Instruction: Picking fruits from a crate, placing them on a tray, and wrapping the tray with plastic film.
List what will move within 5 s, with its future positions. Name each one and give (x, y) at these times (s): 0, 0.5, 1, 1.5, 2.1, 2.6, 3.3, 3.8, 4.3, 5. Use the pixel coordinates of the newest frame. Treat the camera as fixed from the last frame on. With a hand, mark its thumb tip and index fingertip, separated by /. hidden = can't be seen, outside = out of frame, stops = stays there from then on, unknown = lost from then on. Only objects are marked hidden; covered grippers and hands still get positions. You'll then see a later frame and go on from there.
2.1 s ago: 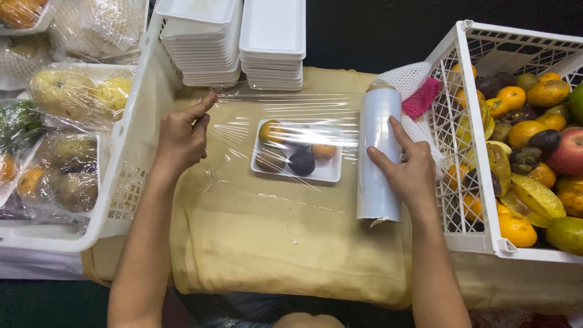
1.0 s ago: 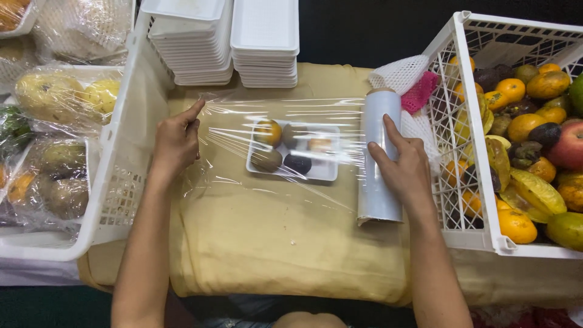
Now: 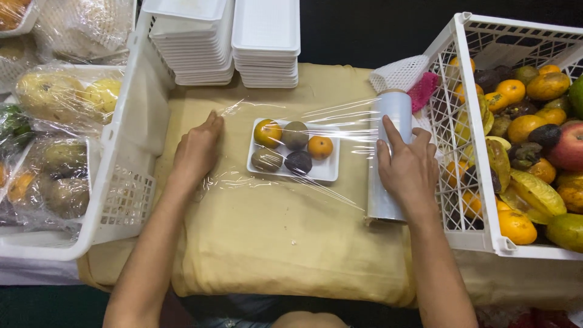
roll of clear plastic film: (391, 156) (391, 158) (388, 156) (388, 156) (388, 156) (388, 156) (388, 156) (388, 156) (384, 158) (354, 156)
white foam tray with five fruits: (294, 149) (294, 149) (293, 151) (296, 148) (295, 146) (297, 143) (301, 149) (297, 149) (304, 146) (285, 132)
left hand: (210, 147)/(222, 119) (196, 108)/(205, 109) (269, 139)/(250, 117) (270, 139)/(253, 119) (265, 144)/(245, 117) (267, 143)/(250, 106) (291, 154)/(266, 103) (284, 146)/(271, 118) (286, 139)/(274, 112) (245, 122)/(230, 90)
right hand: (381, 143)/(386, 120) (380, 146)/(387, 121) (333, 156)/(351, 121) (326, 161)/(346, 133) (334, 164)/(353, 134) (341, 164)/(359, 133) (344, 162)/(363, 130) (344, 167)/(367, 129) (383, 158)/(396, 129) (352, 151)/(361, 121)

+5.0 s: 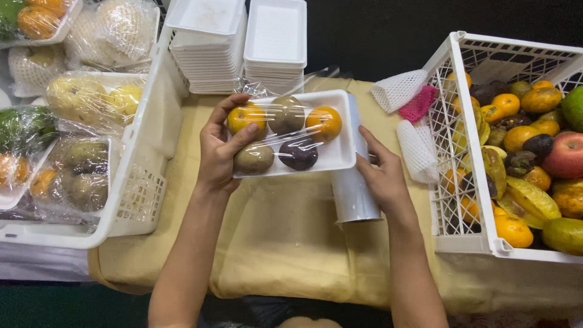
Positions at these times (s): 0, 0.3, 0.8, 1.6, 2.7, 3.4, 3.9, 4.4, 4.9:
roll of clear plastic film: (355, 159) (321, 169) (301, 175) (285, 180) (285, 180) (285, 180) (285, 180) (283, 180) (271, 163)
white foam tray with five fruits: (291, 134) (273, 133) (276, 135) (316, 144) (317, 137) (309, 131) (321, 128) (320, 134) (348, 135)
left hand: (256, 124)/(243, 95) (238, 123)/(224, 95) (242, 125)/(230, 98) (286, 135)/(277, 111) (289, 127)/(271, 90) (237, 134)/(273, 114) (232, 134)/(244, 116) (289, 133)/(282, 111) (277, 137)/(269, 114)
right hand: (353, 155)/(362, 128) (315, 153)/(326, 125) (333, 149)/(327, 131) (396, 151)/(336, 124) (365, 126)/(380, 81) (341, 118)/(353, 91) (358, 119)/(367, 95) (364, 123)/(368, 99) (391, 127)/(392, 103)

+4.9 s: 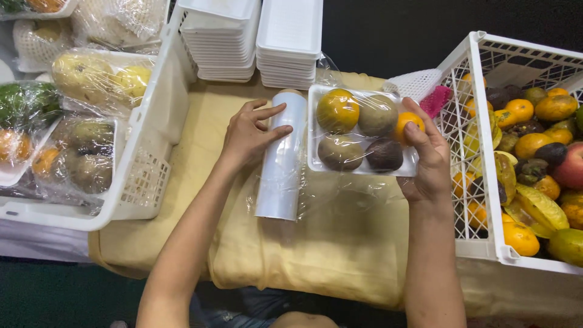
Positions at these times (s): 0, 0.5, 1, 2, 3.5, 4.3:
roll of clear plastic film: (282, 155) (269, 153) (271, 152) (291, 150) (291, 150) (272, 151)
white foam tray with five fruits: (363, 131) (373, 141) (376, 133) (380, 124) (371, 121) (380, 148)
left hand: (288, 129)/(281, 104) (272, 127)/(269, 111) (295, 173)/(282, 126) (278, 145)/(292, 141) (343, 237)/(328, 185) (276, 139)/(265, 107)
right hand: (408, 125)/(410, 101) (415, 135)/(417, 111) (422, 129)/(422, 110) (429, 121)/(428, 101) (421, 118)/(418, 96) (417, 139)/(422, 118)

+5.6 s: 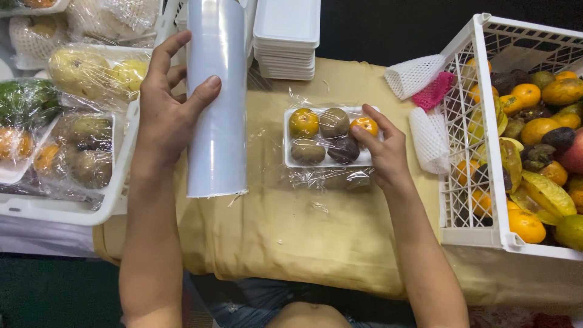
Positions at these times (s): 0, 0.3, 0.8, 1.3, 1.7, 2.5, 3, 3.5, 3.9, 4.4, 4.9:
roll of clear plastic film: (217, 94) (227, 94) (233, 91) (238, 101) (243, 106) (237, 103) (238, 93) (315, 95) (361, 106) (382, 127) (373, 125)
white foam tray with five fruits: (332, 138) (318, 142) (320, 143) (320, 143) (320, 143) (320, 143) (320, 143) (320, 143) (317, 143) (318, 143) (308, 143)
left hand: (218, 82)/(187, 33) (229, 82)/(202, 39) (231, 77)/(207, 39) (240, 85)/(222, 48) (245, 90)/(226, 54) (237, 83)/(220, 49) (234, 72)/(217, 31) (288, 74)/(280, 41) (315, 142)/(301, 112) (318, 152)/(273, 117) (300, 147)/(273, 105)
right hand: (353, 128)/(364, 107) (337, 133)/(344, 115) (278, 174)/(283, 149) (276, 171)/(266, 173) (279, 176)/(273, 182) (283, 168)/(285, 156) (290, 136)/(285, 123) (304, 102)/(313, 63) (353, 105)/(368, 67) (387, 127)/(386, 101) (382, 128)/(373, 101)

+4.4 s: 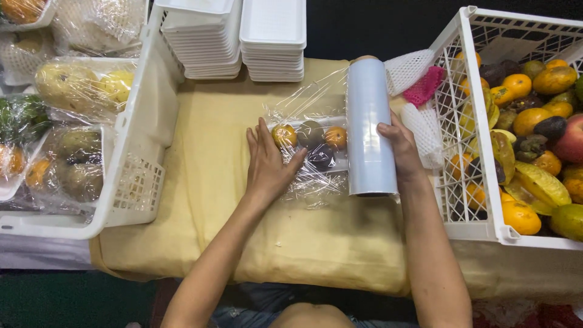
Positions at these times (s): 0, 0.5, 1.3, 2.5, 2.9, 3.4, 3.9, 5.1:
roll of clear plastic film: (370, 127) (360, 126) (331, 135) (370, 144) (374, 144) (380, 145) stops
white foam tray with five fruits: (309, 145) (298, 146) (280, 154) (274, 154) (275, 155) (274, 152) (281, 154) (281, 154)
left hand: (308, 154)/(263, 121) (291, 150)/(261, 109) (290, 146)/(276, 110) (315, 162)/(320, 131) (314, 163)/(319, 131) (314, 162)/(320, 134) (347, 146)/(356, 143) (344, 144)/(360, 143)
right hand: (375, 126)/(374, 99) (370, 127)/(361, 100) (335, 133)/(341, 105) (363, 138)/(369, 117) (374, 137)/(371, 117) (381, 143)/(369, 133) (370, 157)/(369, 139) (362, 170)/(364, 165)

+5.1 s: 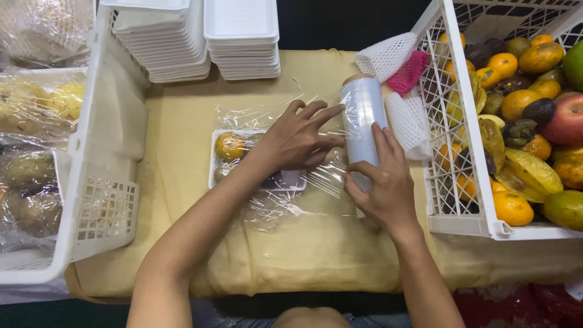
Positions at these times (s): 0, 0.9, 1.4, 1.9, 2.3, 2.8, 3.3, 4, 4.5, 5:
left hand: (327, 146)/(343, 144) (349, 171)/(348, 173) (356, 190)/(351, 184) (342, 202)/(334, 197) (347, 208)/(342, 213) (360, 191)/(374, 184) (353, 135)/(351, 138) (346, 132)/(350, 118) (356, 109)/(352, 121) (353, 99)/(357, 107)
right hand: (348, 174)/(350, 169) (364, 152)/(371, 126) (366, 153)/(374, 125) (365, 152)/(373, 126) (366, 153)/(374, 125) (373, 152)/(377, 125) (372, 153)/(368, 127) stops

